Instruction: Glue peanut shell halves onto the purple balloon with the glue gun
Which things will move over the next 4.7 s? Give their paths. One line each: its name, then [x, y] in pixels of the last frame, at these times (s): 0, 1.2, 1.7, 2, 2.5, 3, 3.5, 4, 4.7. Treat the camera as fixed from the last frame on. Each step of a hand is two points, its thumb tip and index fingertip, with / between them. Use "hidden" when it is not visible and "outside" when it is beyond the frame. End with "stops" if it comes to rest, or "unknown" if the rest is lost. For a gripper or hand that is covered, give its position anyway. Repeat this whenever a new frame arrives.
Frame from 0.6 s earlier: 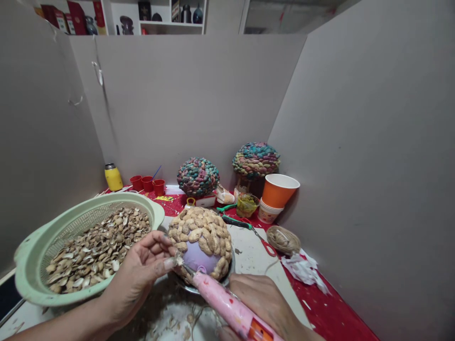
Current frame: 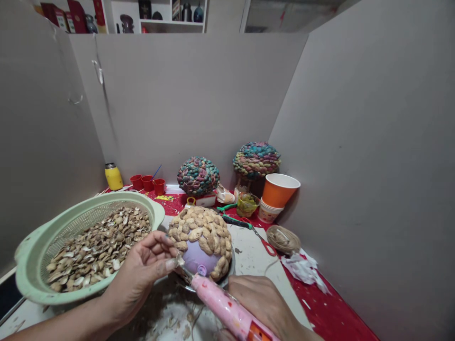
pink glue gun: [233, 314] hidden hidden [240, 315] [238, 315] [240, 314] [276, 295] [255, 265] [244, 278]
peanut shell half: [180, 261] [183, 271] [183, 273] [184, 277] [185, 276] [185, 275] [164, 261] [153, 247] [181, 225]
left hand: [178, 260]/[170, 247] [180, 270]/[180, 256] [182, 274]/[183, 256] [181, 280]/[183, 260] [185, 280]/[181, 260] [183, 277]/[179, 258] [161, 264]/[160, 241] [151, 246]/[147, 226] [181, 225]/[182, 222]

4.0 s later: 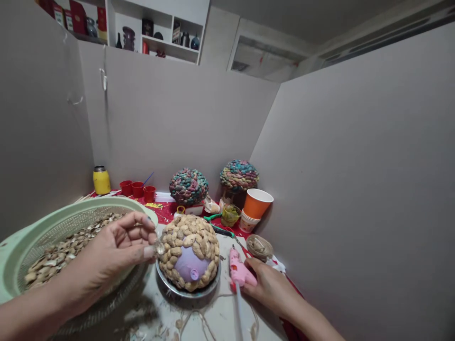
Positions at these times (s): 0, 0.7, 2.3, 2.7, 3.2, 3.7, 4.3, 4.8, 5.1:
peanut shell half: [160, 249] [181, 230] hidden hidden hidden hidden hidden hidden hidden
left hand: [159, 247]/[153, 230] [181, 231]/[182, 227] [181, 248]/[192, 247] [185, 237]/[193, 229] [181, 239]/[191, 236] [178, 240]/[194, 233] [171, 278]/[189, 242] [180, 273]/[188, 243] [181, 274]/[189, 244]
right hand: [244, 281]/[245, 276] [211, 231]/[207, 223] [209, 232]/[204, 223] [209, 232]/[204, 223] [213, 236]/[206, 223] [202, 236]/[189, 234] [201, 243]/[189, 237] [201, 240]/[188, 235] [201, 239]/[189, 235]

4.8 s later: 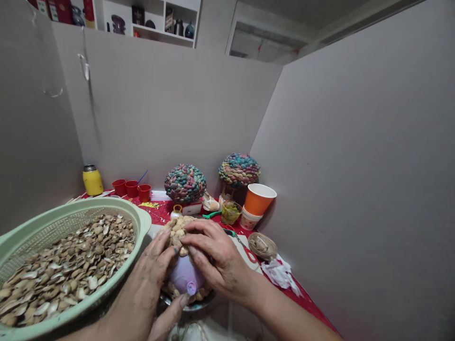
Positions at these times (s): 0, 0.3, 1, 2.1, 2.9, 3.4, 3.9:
left hand: [172, 286]/[180, 251] [173, 286]/[181, 253] [174, 287]/[180, 252] [157, 293]/[172, 259] unknown
right hand: [194, 248]/[179, 243] [194, 246]/[180, 243] [197, 251]/[182, 242] [195, 252]/[181, 243] [235, 270]/[226, 256] outside unknown

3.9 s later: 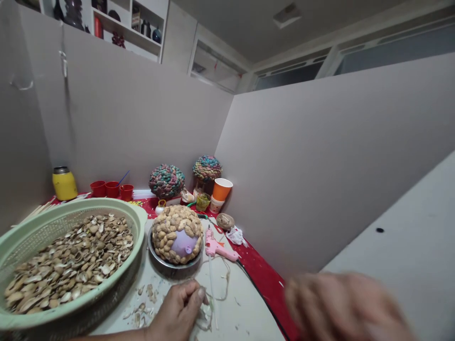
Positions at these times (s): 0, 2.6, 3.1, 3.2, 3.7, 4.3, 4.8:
pink glue gun: [215, 247] [215, 247] [214, 245] [214, 245] [232, 232] [234, 213] [215, 213]
right hand: [314, 294]/[285, 317] [245, 268]/[245, 278] [224, 253]/[222, 248] [222, 253]/[221, 247] [238, 236]/[239, 234] [221, 213]/[220, 213] [203, 215]/[200, 212]

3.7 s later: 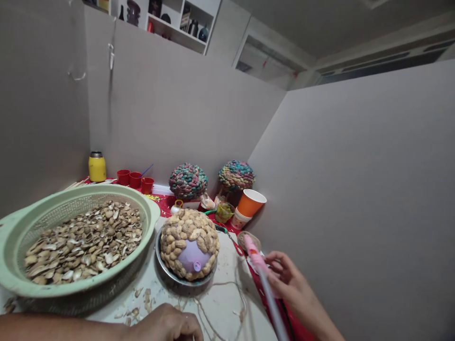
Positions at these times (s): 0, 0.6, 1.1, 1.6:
pink glue gun: [255, 256] [263, 233] [237, 227] [241, 229]
left hand: outside [188, 319]/[200, 308] [175, 264]/[163, 227] [177, 269]/[170, 234]
right hand: [263, 263]/[264, 261] [245, 230]/[243, 229] [221, 226]/[218, 221] [224, 226]/[221, 221]

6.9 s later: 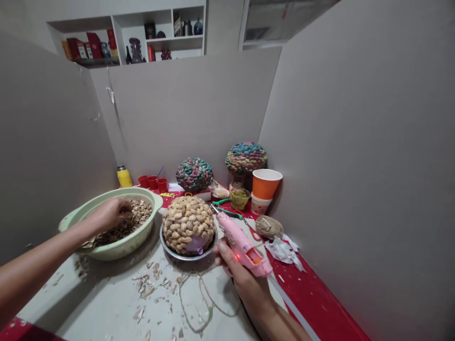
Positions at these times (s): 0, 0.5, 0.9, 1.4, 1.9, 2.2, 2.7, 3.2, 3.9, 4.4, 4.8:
pink glue gun: [242, 244] [236, 244] [234, 244] [231, 249] [230, 249] [231, 250] [243, 251] [255, 245] [237, 252] stops
peanut shell half: hidden [162, 214] [178, 217] [182, 215] [181, 215] [182, 218] [204, 247] [222, 249] [210, 260] [207, 262] [208, 265]
left hand: [136, 211]/[134, 210] [159, 218]/[159, 217] [176, 218]/[178, 221] [178, 220]/[182, 217] [179, 219]/[181, 217] [181, 222]/[181, 221] [203, 248]/[202, 250] [215, 264]/[216, 277] [210, 253]/[205, 258] [209, 259]/[207, 256] [208, 257]/[206, 258]
right hand: [220, 241]/[217, 255] [216, 241]/[219, 257] [215, 244]/[215, 251] [214, 247]/[207, 234] [214, 245]/[213, 250] [213, 246]/[214, 252] [220, 251]/[213, 253] [227, 244]/[223, 249] [212, 252]/[215, 259] [209, 255]/[210, 258] [209, 251]/[215, 261]

